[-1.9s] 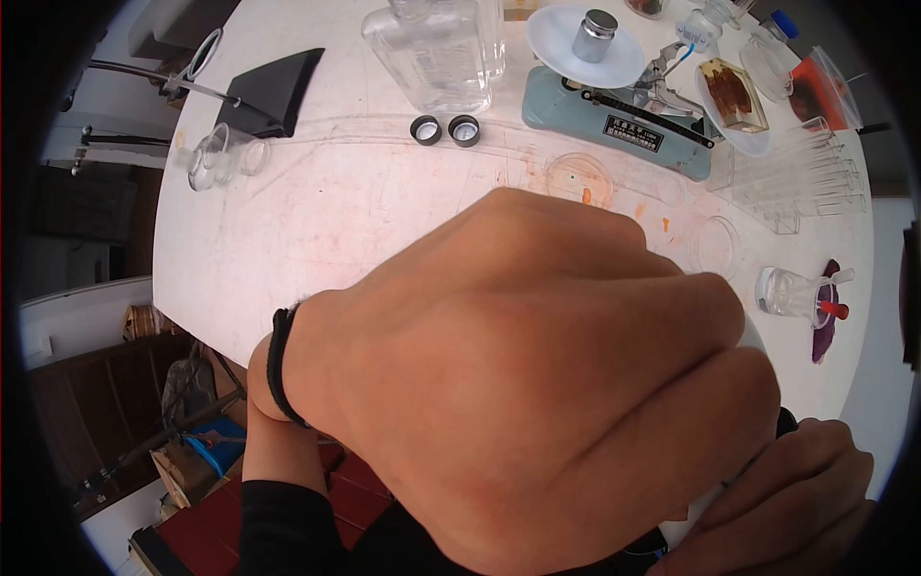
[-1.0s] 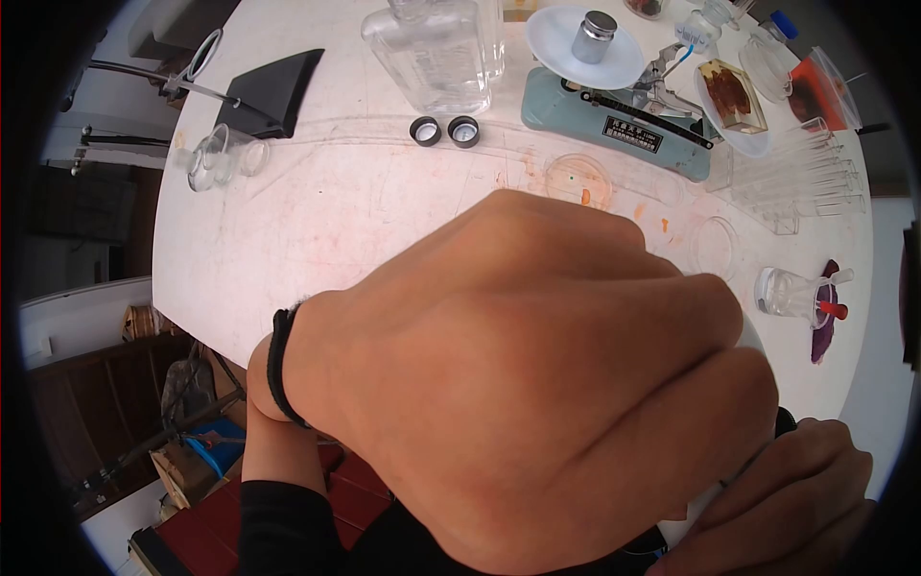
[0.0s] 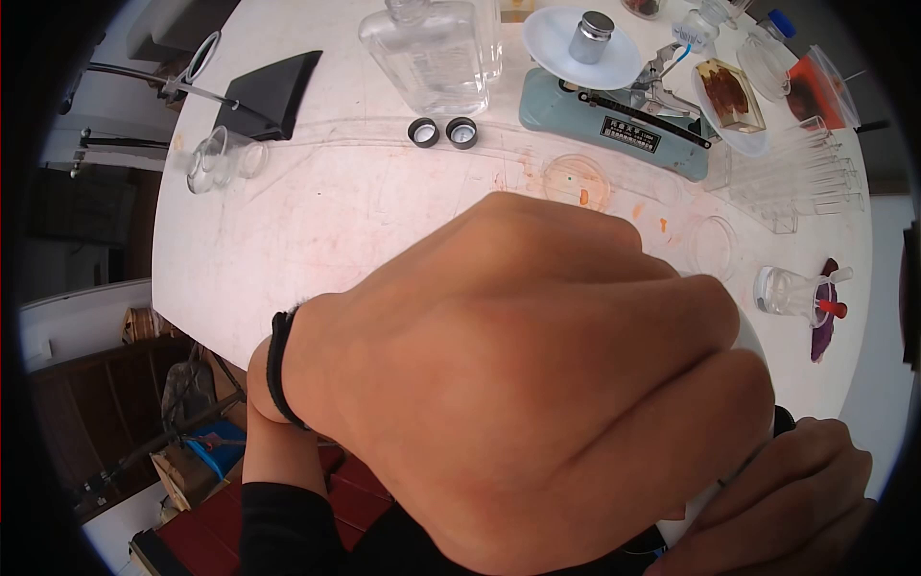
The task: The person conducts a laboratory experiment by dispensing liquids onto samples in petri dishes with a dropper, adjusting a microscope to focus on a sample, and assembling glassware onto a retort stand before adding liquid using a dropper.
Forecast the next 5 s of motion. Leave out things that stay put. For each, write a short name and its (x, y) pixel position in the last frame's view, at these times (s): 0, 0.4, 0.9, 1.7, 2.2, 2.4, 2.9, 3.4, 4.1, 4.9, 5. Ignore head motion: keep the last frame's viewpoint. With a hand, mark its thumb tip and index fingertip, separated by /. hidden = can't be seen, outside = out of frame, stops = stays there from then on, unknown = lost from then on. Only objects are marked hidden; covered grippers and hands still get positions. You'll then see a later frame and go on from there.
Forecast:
clear petri dish with orange-stained sample: hidden hidden (540, 491) (557, 470) (554, 489) (559, 514) (730, 456) (710, 345) (660, 219) (641, 216) (640, 215)
clear petri dish with small dark specks: (576, 184) (576, 184) (576, 184) (576, 184) (576, 184) (576, 184) (576, 184) (576, 184) (503, 258) (448, 381) (427, 446)
white and black microscope: hidden (692, 480) (661, 415) (644, 427) (633, 438) stops
left hand: (693, 492)/(687, 387) (640, 495)/(656, 377) (630, 469)/(613, 394) (590, 523)/(587, 404) (575, 539)/(613, 443) (572, 528)/(621, 437) (530, 206)/(550, 119) (550, 223)/(580, 150) (548, 223)/(579, 151) (525, 259)/(565, 136) (514, 283)/(560, 155)
right hand: (743, 486)/(776, 270) (733, 554)/(818, 324) outside/(876, 447) (569, 452)/(687, 387) (560, 477)/(707, 422) (564, 500)/(718, 456) (706, 447)/(826, 394) (710, 300)/(748, 251) (667, 252)/(697, 187) (649, 261)/(670, 212) (651, 259)/(674, 207)

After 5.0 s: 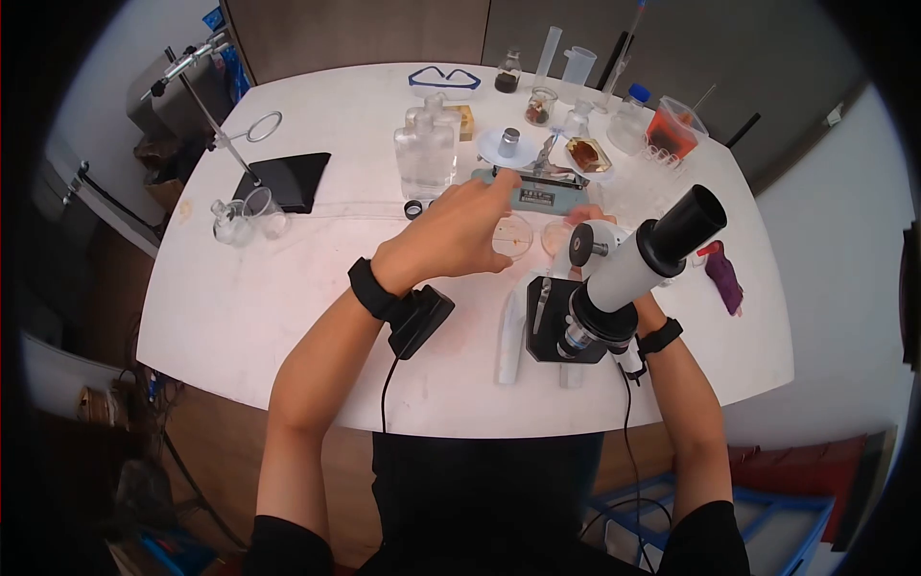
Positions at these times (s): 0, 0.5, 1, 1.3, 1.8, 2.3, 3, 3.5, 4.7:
clear petri dish with small dark specks: (511, 236) (522, 304) (577, 343) (591, 344) (597, 337) hidden hidden (546, 293) (550, 284)
white and black microscope: (590, 297) (590, 297) (590, 297) (590, 297) (590, 297) (590, 297) (590, 297) (599, 293) (613, 306)
left hand: (501, 261)/(514, 189) (493, 321)/(515, 232) (529, 359)/(569, 240) (544, 361)/(576, 236) (561, 355)/(577, 252) (568, 354)/(572, 254) (566, 366)/(547, 241) (568, 352)/(543, 232) (567, 342)/(551, 231)
right hand: (572, 256)/(574, 220) (599, 242)/(616, 207) (612, 242)/(625, 211) (612, 244)/(626, 212) (613, 246)/(626, 215) (611, 252)/(621, 219) (623, 280)/(621, 247) (618, 328)/(612, 286) (595, 295)/(590, 301)

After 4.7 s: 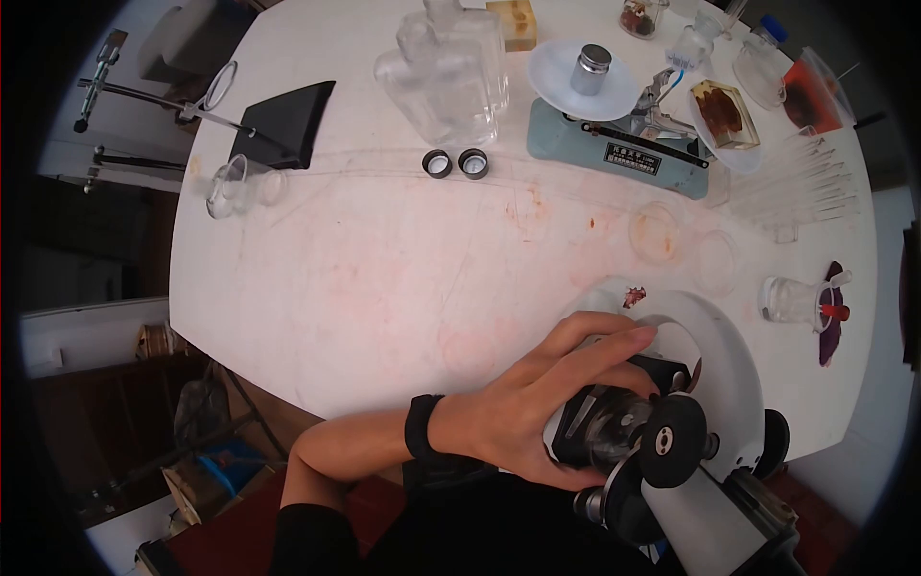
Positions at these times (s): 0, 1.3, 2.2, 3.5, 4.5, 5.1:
left hand: (607, 477)/(651, 315) (611, 462)/(652, 312) (609, 466)/(648, 311) (606, 456)/(646, 311) stops
right hand: (682, 401)/(672, 401) (643, 427)/(686, 421) (650, 422)/(690, 420) (651, 423)/(689, 423) (660, 420)/(695, 419) (661, 427)/(693, 417)

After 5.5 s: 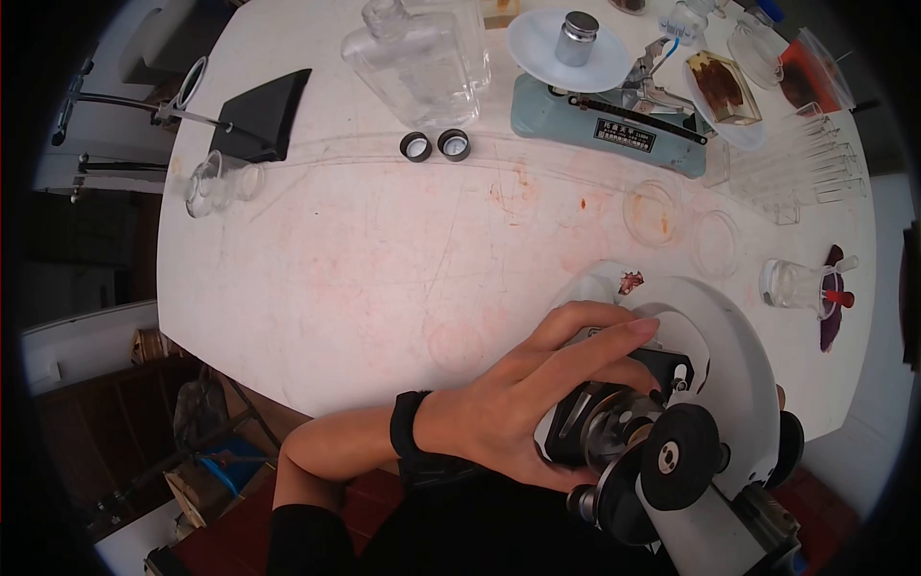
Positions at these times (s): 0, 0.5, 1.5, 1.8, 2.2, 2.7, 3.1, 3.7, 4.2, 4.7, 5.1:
white and black microscope: (698, 468) (698, 468) (697, 469) (696, 469) (696, 470) (696, 470) (697, 469) (697, 468) (709, 473) (713, 481) (713, 480)
left hand: (609, 455)/(654, 303) (613, 458)/(665, 333) (611, 452)/(659, 318) (608, 455)/(660, 318) (617, 464)/(661, 394) (613, 466)/(639, 421) (582, 492)/(676, 392) (588, 574)/(619, 454) (646, 548)/(657, 396) (638, 528)/(681, 402) (630, 526)/(671, 397)
right hand: (672, 422)/(704, 414) (668, 422)/(703, 416) (669, 423)/(701, 416) (667, 426)/(699, 413) (665, 425)/(699, 415) (660, 417)/(692, 415) (663, 415)/(700, 420) (655, 414)/(702, 414) (649, 414)/(691, 411) (643, 421)/(686, 411) (655, 426)/(691, 415)

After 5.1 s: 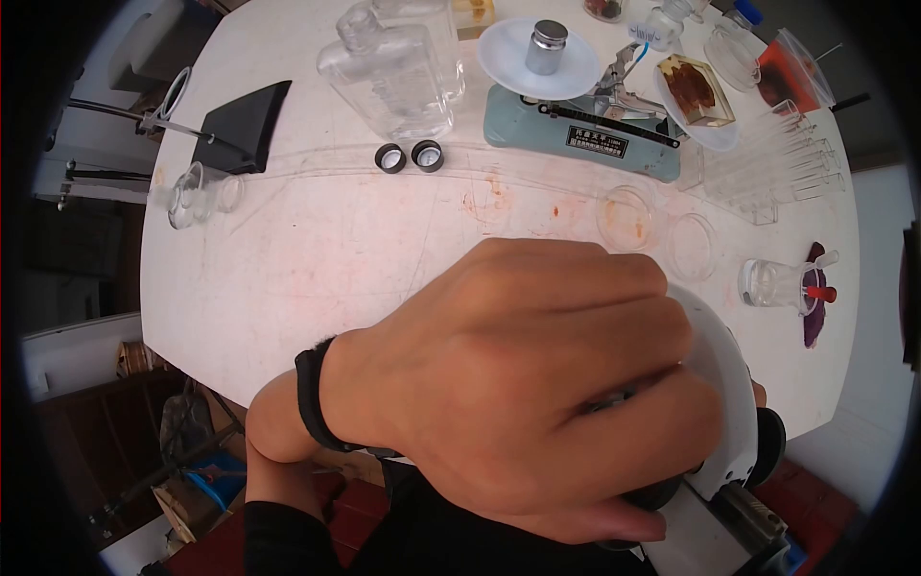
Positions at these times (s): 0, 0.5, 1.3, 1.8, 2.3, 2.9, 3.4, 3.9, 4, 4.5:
left hand: (614, 527)/(646, 396) (611, 532)/(632, 393) (609, 537)/(613, 392) (616, 533)/(607, 393) (613, 533)/(609, 395) (613, 536)/(612, 394) (612, 533)/(611, 396) (624, 538)/(614, 394) (626, 543)/(614, 394) (624, 549)/(614, 393)

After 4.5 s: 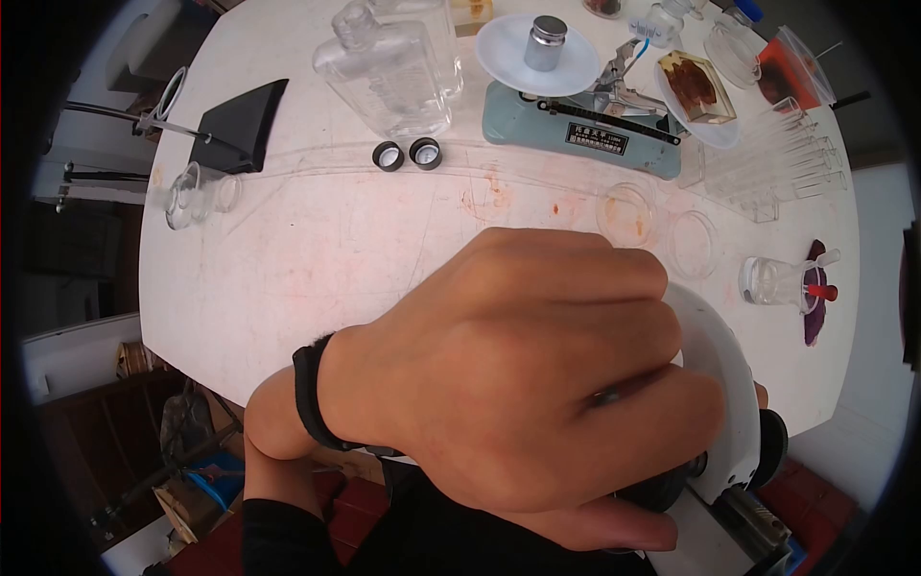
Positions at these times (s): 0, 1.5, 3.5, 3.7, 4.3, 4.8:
clear petri dish with small dark specks: hidden (577, 450) (577, 450) (577, 450) (578, 458) (600, 476)
white and black microscope: (698, 478) (628, 487) (601, 489) (601, 490) (601, 491) (604, 421)
left hand: (624, 552)/(614, 395) (655, 479)/(622, 395) (656, 494)/(603, 386) unknown
right hand: (633, 429)/(677, 413) (659, 461)/(702, 384) (655, 454)/(703, 400) (632, 483)/(711, 399) (594, 462)/(682, 378) (614, 489)/(731, 405)

